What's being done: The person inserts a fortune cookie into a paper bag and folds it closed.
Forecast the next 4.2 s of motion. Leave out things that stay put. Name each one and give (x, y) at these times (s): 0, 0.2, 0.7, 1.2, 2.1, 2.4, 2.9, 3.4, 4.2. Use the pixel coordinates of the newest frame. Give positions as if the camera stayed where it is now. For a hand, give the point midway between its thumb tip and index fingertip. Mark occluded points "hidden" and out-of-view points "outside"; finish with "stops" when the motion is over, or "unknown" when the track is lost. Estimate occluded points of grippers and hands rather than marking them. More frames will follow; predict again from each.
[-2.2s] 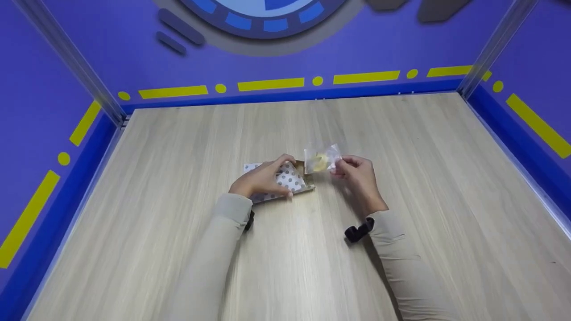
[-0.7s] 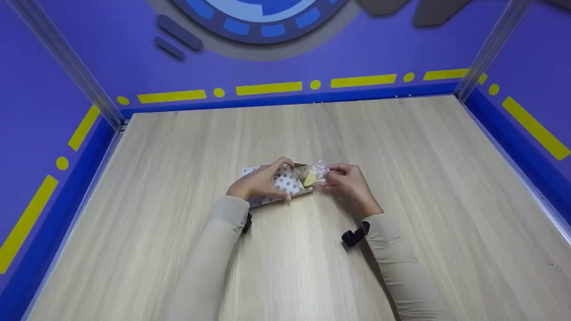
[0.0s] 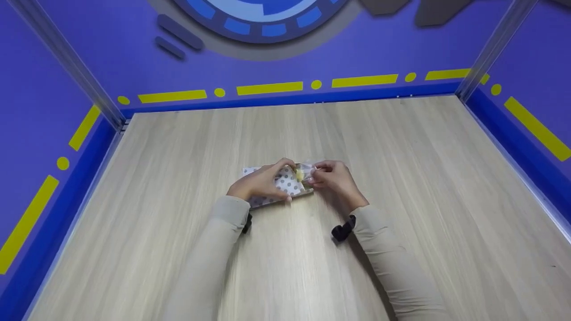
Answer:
right hand: (317, 174) (314, 174) (308, 177) (303, 178) (311, 162) (311, 159) (310, 154) (309, 151) (309, 155)

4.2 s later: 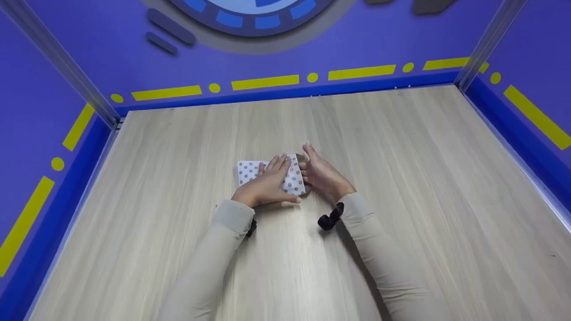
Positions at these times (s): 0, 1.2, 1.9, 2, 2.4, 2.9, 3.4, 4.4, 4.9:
white polka-dot paper bag: (272, 177) (271, 176) (276, 179) (278, 176) (286, 173) (292, 170) (300, 171) (299, 175) (299, 179)
left hand: (298, 181) (295, 182) (294, 172) (293, 170) (285, 153) (277, 144) (286, 154) stops
right hand: (306, 150) (305, 189) (310, 176) (312, 172) (312, 161) (315, 151) (321, 147) (309, 154) (313, 157)

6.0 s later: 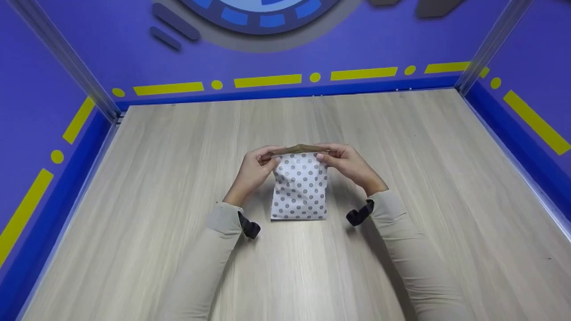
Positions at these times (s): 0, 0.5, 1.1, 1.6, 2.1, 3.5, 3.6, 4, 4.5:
left hand: (286, 158) (285, 165) (286, 169) (287, 167) (296, 166) (296, 169) (294, 168) (288, 171) (285, 167)
right hand: (317, 156) (319, 162) (319, 167) (318, 160) (316, 161) (309, 169) (311, 168) (315, 167) (323, 166)

